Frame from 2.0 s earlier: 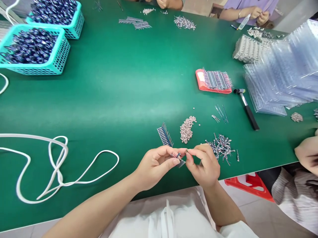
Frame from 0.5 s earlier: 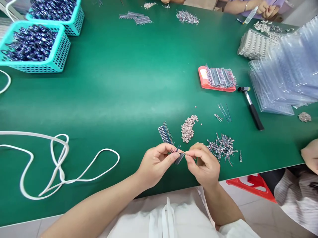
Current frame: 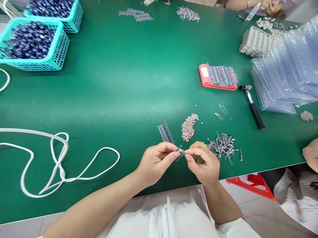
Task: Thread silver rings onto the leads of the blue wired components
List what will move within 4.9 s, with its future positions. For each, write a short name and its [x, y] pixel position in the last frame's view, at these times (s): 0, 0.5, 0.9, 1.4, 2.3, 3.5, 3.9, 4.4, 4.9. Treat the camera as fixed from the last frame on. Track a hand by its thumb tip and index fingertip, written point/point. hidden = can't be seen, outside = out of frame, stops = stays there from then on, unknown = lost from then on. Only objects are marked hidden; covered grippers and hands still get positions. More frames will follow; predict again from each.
strip of blue wired components: [179, 155] [179, 153] [178, 157] [178, 161] [177, 165] [179, 160] [181, 163] [176, 162] [174, 155]
left hand: [180, 153]/[178, 154] [179, 153]/[180, 153] [179, 154]/[179, 155] [181, 155]/[178, 157] [180, 159]/[178, 162] [182, 159]/[181, 155] [181, 160]/[181, 162] [180, 158]/[178, 159] [177, 150]/[175, 151]
right hand: [187, 155]/[185, 155] [186, 155]/[184, 155] [186, 155]/[184, 156] [185, 156]/[184, 157] [184, 161]/[182, 160] [187, 155]/[185, 156] [189, 159]/[185, 161] [204, 152]/[198, 151] [188, 147]/[186, 147]

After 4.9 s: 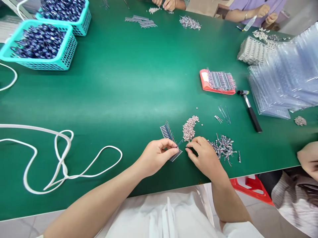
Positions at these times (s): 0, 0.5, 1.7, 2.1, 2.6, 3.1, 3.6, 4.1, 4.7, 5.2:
strip of blue wired components: [176, 154] [176, 153] [176, 153] [176, 154] [176, 154] [177, 154] [181, 155] [182, 155] [184, 156] [184, 157]
left hand: [179, 150]/[177, 151] [179, 149]/[177, 150] [179, 149]/[177, 150] [179, 150]/[177, 150] [178, 150]/[177, 150] [179, 150]/[178, 151] [183, 154]/[181, 153] [181, 155]/[183, 156] stops

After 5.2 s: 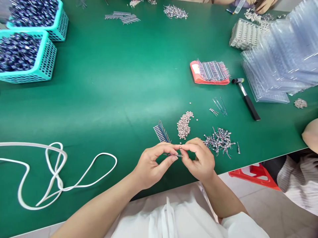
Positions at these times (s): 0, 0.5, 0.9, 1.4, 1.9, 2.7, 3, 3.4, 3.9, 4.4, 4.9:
left hand: [175, 157]/[178, 157] [175, 158]/[180, 159] [174, 159]/[179, 159] [173, 150]/[172, 150] [175, 151]/[172, 151] [175, 152]/[175, 151] [175, 151]/[174, 152] [175, 153]/[174, 155] [174, 152]/[173, 154] [174, 153]/[174, 154] [174, 155]/[174, 157]
right hand: [183, 149]/[180, 148] [184, 150]/[182, 149] [183, 150]/[180, 147] [184, 151]/[181, 149] [183, 152]/[180, 151] [182, 152]/[180, 151] [181, 153]/[180, 152] [181, 154]/[179, 155] [182, 153]/[180, 154] [181, 154]/[180, 153] [180, 157]/[180, 156]

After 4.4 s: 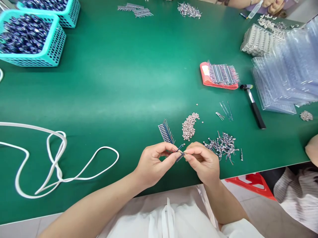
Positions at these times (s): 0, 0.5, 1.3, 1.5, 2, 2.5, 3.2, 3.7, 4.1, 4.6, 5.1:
strip of blue wired components: [180, 156] [180, 160] [179, 166] [179, 167] [178, 167] [182, 161] [183, 158] [184, 158] [182, 162] [175, 152] [173, 149]
left hand: [180, 154]/[179, 155] [180, 156]/[179, 159] [182, 160]/[180, 166] [181, 160]/[179, 166] [181, 162]/[179, 169] [183, 158]/[181, 157] [182, 157]/[180, 156] [182, 157]/[181, 156] [180, 157]/[180, 161] [174, 147]/[174, 150] [173, 145]/[172, 146]
right hand: [186, 156]/[185, 155] [185, 159]/[185, 157] [184, 166]/[186, 162] [184, 166]/[186, 161] [184, 167]/[184, 162] [186, 162]/[186, 158] [186, 161]/[187, 156] [190, 156]/[188, 156] [187, 157]/[187, 158] [207, 149]/[203, 147] [192, 146]/[188, 147]

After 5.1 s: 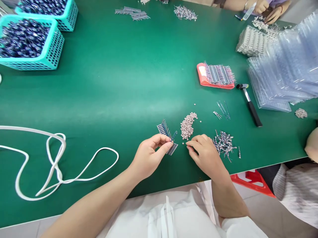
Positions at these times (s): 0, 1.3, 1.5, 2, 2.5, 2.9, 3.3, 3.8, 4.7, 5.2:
strip of blue wired components: [172, 148] [182, 156] [181, 157] [183, 158] [181, 154] [179, 151] [179, 152] [179, 152] [178, 161] [178, 160]
left hand: [171, 144]/[171, 146] [178, 155]/[179, 157] [178, 155]/[180, 157] [178, 156]/[181, 158] [178, 152]/[177, 153] [177, 149]/[176, 149] [178, 150]/[177, 149] [178, 151]/[177, 150] [179, 156]/[178, 158] [178, 155]/[178, 160]
right hand: [190, 145]/[186, 146] [188, 147]/[185, 147] [189, 147]/[188, 147] [190, 148]/[187, 147] [189, 150]/[188, 149] [187, 152]/[186, 152] [185, 152]/[185, 152] [186, 153]/[185, 153] [184, 161]/[183, 157] [183, 160]/[182, 157]

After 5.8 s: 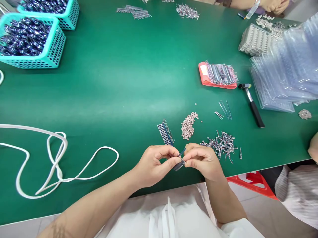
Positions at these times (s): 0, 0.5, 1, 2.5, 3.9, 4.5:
strip of blue wired components: [179, 165] [179, 161] [179, 161] [180, 156] [180, 165] [179, 166]
left hand: [180, 159]/[179, 163] [179, 156]/[178, 162] [178, 156]/[177, 163] [177, 154]/[177, 156] [180, 160]/[181, 166] [179, 159]/[179, 163]
right hand: [184, 165]/[184, 161] [184, 161]/[182, 158] [183, 161]/[182, 158] [185, 156]/[183, 153] [185, 166]/[185, 161] [185, 162]/[183, 160]

